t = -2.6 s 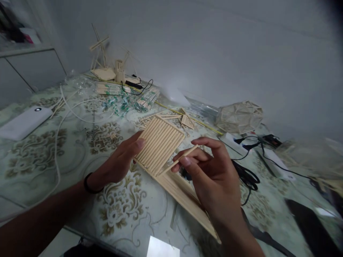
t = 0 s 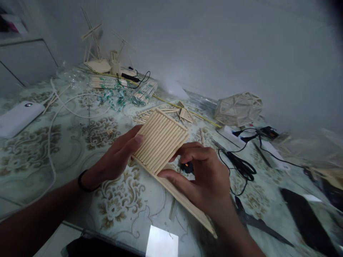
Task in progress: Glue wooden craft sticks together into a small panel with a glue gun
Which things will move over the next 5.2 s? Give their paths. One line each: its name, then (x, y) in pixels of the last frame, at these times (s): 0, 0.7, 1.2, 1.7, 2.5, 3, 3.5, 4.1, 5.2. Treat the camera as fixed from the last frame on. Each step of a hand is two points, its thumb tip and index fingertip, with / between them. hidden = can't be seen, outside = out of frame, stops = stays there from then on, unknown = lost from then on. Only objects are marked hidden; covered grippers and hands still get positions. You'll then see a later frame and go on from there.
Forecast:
wooden stick model with base and walls: (162, 156) (163, 156) (164, 159) (168, 163) (171, 169) (171, 171) (172, 172) (172, 172) (167, 171)
left hand: (142, 134)/(157, 129) (144, 137)/(157, 123) (143, 139)/(156, 123) (141, 142)/(154, 121) (143, 145)/(158, 124) (148, 146)/(161, 124) (149, 147)/(162, 126) (147, 147)/(161, 128) (144, 143)/(158, 127)
right hand: (156, 172)/(179, 165) (156, 171)/(177, 168) (156, 171)/(177, 171) (193, 147)/(199, 146) (191, 148)/(198, 148) (192, 148)/(199, 152) (192, 148)/(198, 151) (191, 146)/(194, 150) (213, 137)/(205, 148)

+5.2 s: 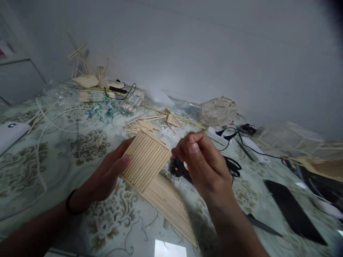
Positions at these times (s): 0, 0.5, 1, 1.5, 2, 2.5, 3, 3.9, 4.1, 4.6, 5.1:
wooden stick model with base and walls: (152, 178) (148, 166) (149, 167) (150, 168) (149, 169) (148, 168) (148, 168) (147, 167) (147, 167) (148, 167) (150, 172)
left hand: (129, 154)/(143, 137) (121, 143)/(136, 138) (121, 143)/(134, 137) (122, 144)/(135, 136) (121, 145)/(134, 136) (121, 144)/(135, 136) (120, 143)/(134, 136) (119, 142)/(133, 136) (119, 142)/(132, 135) (121, 143)/(134, 135) (128, 150)/(141, 135)
right hand: (185, 143)/(182, 153) (191, 130)/(198, 145) (178, 141)/(184, 144) (173, 149)/(176, 146) (189, 148)/(195, 153) (186, 155)/(197, 158) (188, 153)/(192, 155) (180, 147)/(184, 143) (178, 138)/(179, 140) (169, 140)/(175, 147) (147, 185)/(158, 131)

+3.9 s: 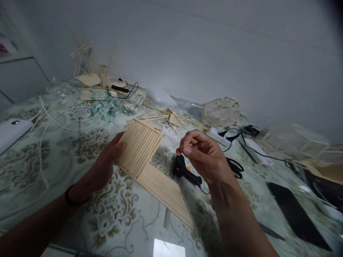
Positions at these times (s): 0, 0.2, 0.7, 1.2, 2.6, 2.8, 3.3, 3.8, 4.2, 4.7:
wooden stick model with base and walls: (148, 166) (148, 166) (150, 166) (152, 171) (147, 170) (147, 170) (150, 175) (152, 176) (152, 179) (151, 186)
left hand: (121, 141)/(134, 135) (120, 140)/(134, 134) (122, 142)/(136, 134) (130, 149)/(143, 134) (132, 151)/(144, 134) (131, 151)/(144, 134) (131, 152)/(145, 135) (132, 154)/(146, 135) (133, 155)/(148, 137) (133, 153)/(151, 146)
right hand: (182, 147)/(186, 143) (181, 138)/(181, 140) (171, 140)/(177, 147) (148, 184)/(160, 130) (144, 186)/(150, 138) (143, 187)/(149, 138) (144, 185)/(161, 131) (150, 178)/(164, 128) (154, 178)/(166, 129) (163, 176)/(163, 145)

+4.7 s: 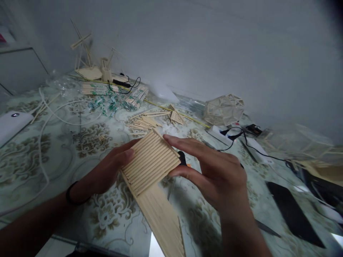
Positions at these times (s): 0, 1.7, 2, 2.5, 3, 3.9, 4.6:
wooden stick model with base and walls: (153, 182) hidden (145, 204) (138, 219) (133, 208) stops
right hand: (166, 172)/(167, 141) (168, 197)/(167, 122) (141, 204)/(148, 148) (134, 202)/(141, 165) (133, 197)/(135, 163) (133, 195)/(134, 164) (137, 135)/(138, 128)

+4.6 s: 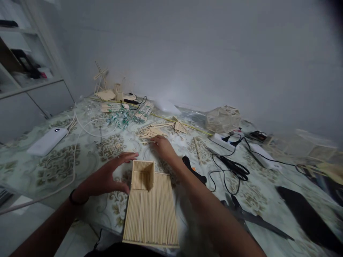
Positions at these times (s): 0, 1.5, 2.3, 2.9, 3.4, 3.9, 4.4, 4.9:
wooden stick model with base and walls: (150, 202) (150, 202) (150, 202) (150, 202) (150, 202) (150, 203) (147, 205) (139, 189)
short wooden stick: hidden (146, 185) (147, 185) (146, 184) (147, 184) (179, 165) (167, 170) (182, 155)
left hand: (130, 191)/(136, 155) (134, 186)/(137, 182) (134, 184)/(136, 184) (134, 182)/(136, 184) (134, 184)/(137, 180) (137, 192)/(137, 158) (137, 198)/(135, 166) (124, 182)/(115, 157)
right hand: (147, 143)/(148, 138) (157, 183)/(159, 186) (159, 185)/(157, 186) (161, 185)/(154, 185) (162, 184)/(157, 185) (179, 179)/(172, 183) (160, 186)/(159, 193) (185, 166)/(186, 183)

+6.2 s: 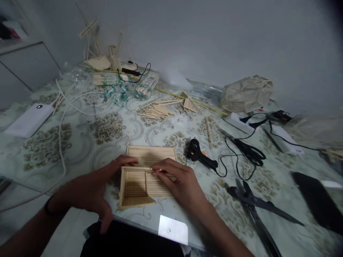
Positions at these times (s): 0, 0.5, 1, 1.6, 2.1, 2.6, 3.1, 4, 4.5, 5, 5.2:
wooden stick model with base and walls: (143, 177) (143, 177) (143, 177) (143, 177) (143, 177) (143, 177) (143, 177) (149, 179) (137, 160) (122, 136) (122, 136)
short wooden stick: (140, 168) (155, 169) (153, 171) (151, 170) (153, 170) (155, 169) (152, 168) (213, 164) (204, 163) (192, 168) (189, 172)
left hand: (121, 225)/(137, 163) (152, 166)/(162, 170) (151, 168)/(158, 175) (149, 167)/(157, 175) (150, 167)/(159, 175) (151, 167)/(160, 173) (151, 167)/(159, 174) (127, 189)/(152, 185) unknown
right hand: (154, 169)/(149, 173) (151, 170)/(152, 175) (150, 169)/(149, 174) (152, 174)/(150, 177) (155, 177)/(154, 182) (153, 174)/(152, 177) (152, 172)/(152, 179) (202, 167)/(201, 172) (197, 168)/(197, 174) (188, 175)/(187, 180) (185, 181)/(186, 184)

